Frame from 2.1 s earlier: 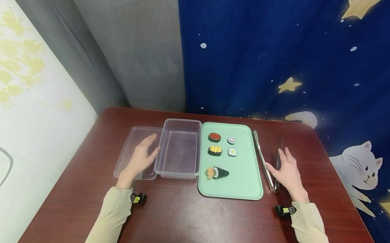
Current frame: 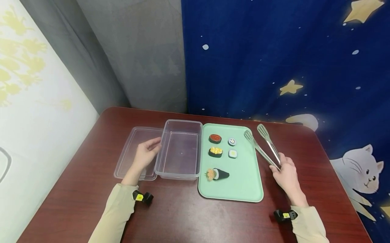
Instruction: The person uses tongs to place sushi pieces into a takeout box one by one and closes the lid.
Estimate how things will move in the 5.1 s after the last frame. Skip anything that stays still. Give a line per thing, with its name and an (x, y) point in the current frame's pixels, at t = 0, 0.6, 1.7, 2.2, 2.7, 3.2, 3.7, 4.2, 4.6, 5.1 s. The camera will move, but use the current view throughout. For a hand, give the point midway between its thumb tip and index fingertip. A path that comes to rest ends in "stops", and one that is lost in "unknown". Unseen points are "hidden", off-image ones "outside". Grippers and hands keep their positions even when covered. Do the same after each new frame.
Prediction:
metal tongs: (268, 151) (252, 145) (237, 144) (235, 145) (235, 145) (235, 145) (237, 137) (227, 130) (212, 128) (202, 130)
red roe sushi: (215, 138) (215, 138) (215, 138) (215, 138) (214, 138) (214, 138) (215, 130) (205, 124) (191, 124) (179, 129)
right hand: (272, 160) (259, 154) (244, 151) (243, 151) (242, 151) (244, 150) (247, 142) (238, 134) (224, 131) (211, 131)

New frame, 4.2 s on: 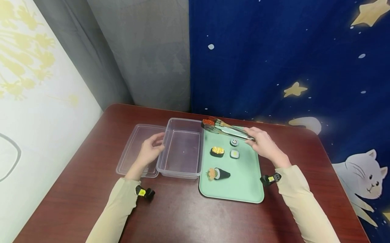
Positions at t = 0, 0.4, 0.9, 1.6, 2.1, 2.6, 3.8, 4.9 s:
metal tongs: (230, 130) (215, 128) (204, 130) (197, 131) (195, 133) (195, 133) (225, 131) (251, 145)
red roe sushi: (208, 124) (194, 123) (182, 128) (178, 132) (178, 134) stops
right hand: (241, 135) (227, 131) (214, 131) (207, 130) (204, 129) (204, 131) (234, 135) (262, 152)

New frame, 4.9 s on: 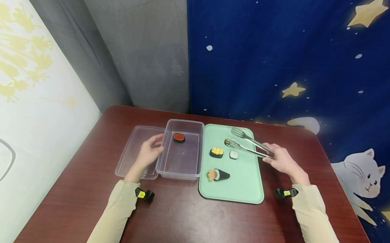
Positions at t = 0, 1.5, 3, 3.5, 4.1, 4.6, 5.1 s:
metal tongs: (250, 145) (251, 147) (230, 129) (216, 130) (209, 131) (204, 131) (201, 133)
round smiley-face sushi roll: (233, 143) (233, 141) (210, 124) (196, 128) (192, 134) (190, 137) (191, 138)
right hand: (261, 152) (261, 154) (240, 135) (226, 133) (219, 130) (214, 129) (211, 131)

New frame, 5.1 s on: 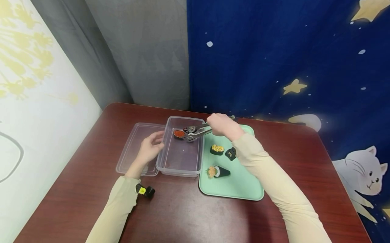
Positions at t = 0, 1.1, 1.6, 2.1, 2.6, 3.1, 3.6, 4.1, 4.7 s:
metal tongs: (201, 130) (212, 128) (227, 137) (236, 149) (236, 153) (236, 154) (237, 153) (240, 147) (236, 137)
yellow corn sushi: (217, 149) (217, 149) (217, 149) (217, 149) (217, 149) (217, 149) (218, 147) (220, 141) (214, 131)
right hand: (211, 129) (222, 130) (239, 141) (249, 153) (247, 158) (247, 159) (248, 159) (252, 153) (248, 142)

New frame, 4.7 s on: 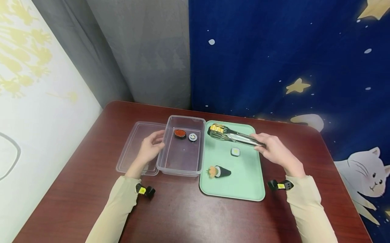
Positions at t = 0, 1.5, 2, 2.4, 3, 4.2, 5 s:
metal tongs: (238, 137) (195, 139) (190, 140) (191, 141) (194, 140) (234, 138) (255, 154)
yellow corn sushi: (216, 130) (175, 139) (173, 143) (175, 145) stops
right hand: (250, 142) (207, 139) (201, 138) (202, 139) (205, 137) (247, 143) (265, 162)

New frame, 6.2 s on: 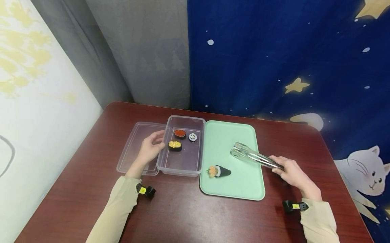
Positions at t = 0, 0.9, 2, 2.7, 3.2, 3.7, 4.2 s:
metal tongs: (257, 157) (255, 147) (225, 135) (212, 136) (206, 136) (203, 138) (203, 138)
square white sushi roll: (235, 151) (230, 140) (201, 132) (190, 139) (188, 143) (188, 146) (190, 148)
right hand: (268, 165) (265, 154) (238, 138) (223, 135) (217, 135) (213, 135) (212, 135)

